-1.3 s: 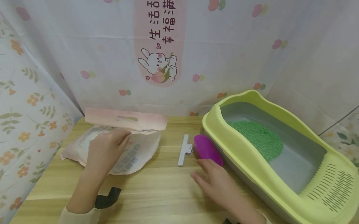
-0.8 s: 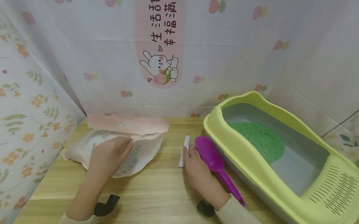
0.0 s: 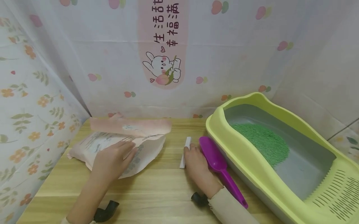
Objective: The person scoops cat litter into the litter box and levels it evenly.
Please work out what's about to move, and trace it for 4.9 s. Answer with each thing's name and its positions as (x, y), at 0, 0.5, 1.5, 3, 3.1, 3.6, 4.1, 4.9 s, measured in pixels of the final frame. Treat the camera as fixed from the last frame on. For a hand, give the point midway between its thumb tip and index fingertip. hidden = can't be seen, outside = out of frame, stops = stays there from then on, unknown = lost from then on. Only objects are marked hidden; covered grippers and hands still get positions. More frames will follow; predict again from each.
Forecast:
pink cat litter bag: (122, 145) (122, 144) (119, 144) (114, 143) (114, 143) (112, 145) stops
white bag sealing clip: (186, 152) (183, 151) (176, 152) stops
left hand: (136, 148) (137, 158) (116, 172) (94, 174) (93, 174) (95, 170) (125, 160) (122, 155)
right hand: (190, 157) (188, 156) (174, 142) (162, 133) (160, 131) (152, 133) (151, 132) (174, 152)

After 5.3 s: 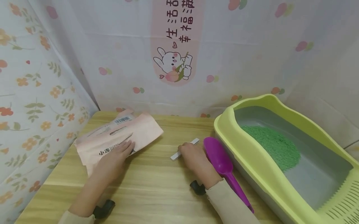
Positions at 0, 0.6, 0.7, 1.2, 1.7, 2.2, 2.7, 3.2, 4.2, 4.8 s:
white bag sealing clip: (185, 149) (188, 150) (188, 150) (177, 149) (171, 148) (165, 152) (156, 151) (145, 152) (136, 146) (135, 145)
left hand: (130, 151) (131, 152) (131, 152) (130, 151) (127, 153) (123, 154) (123, 152) (124, 154) (118, 156) (120, 155)
right hand: (185, 154) (187, 154) (187, 154) (183, 152) (174, 145) (170, 145) (162, 151) (151, 152) (141, 147) (140, 146)

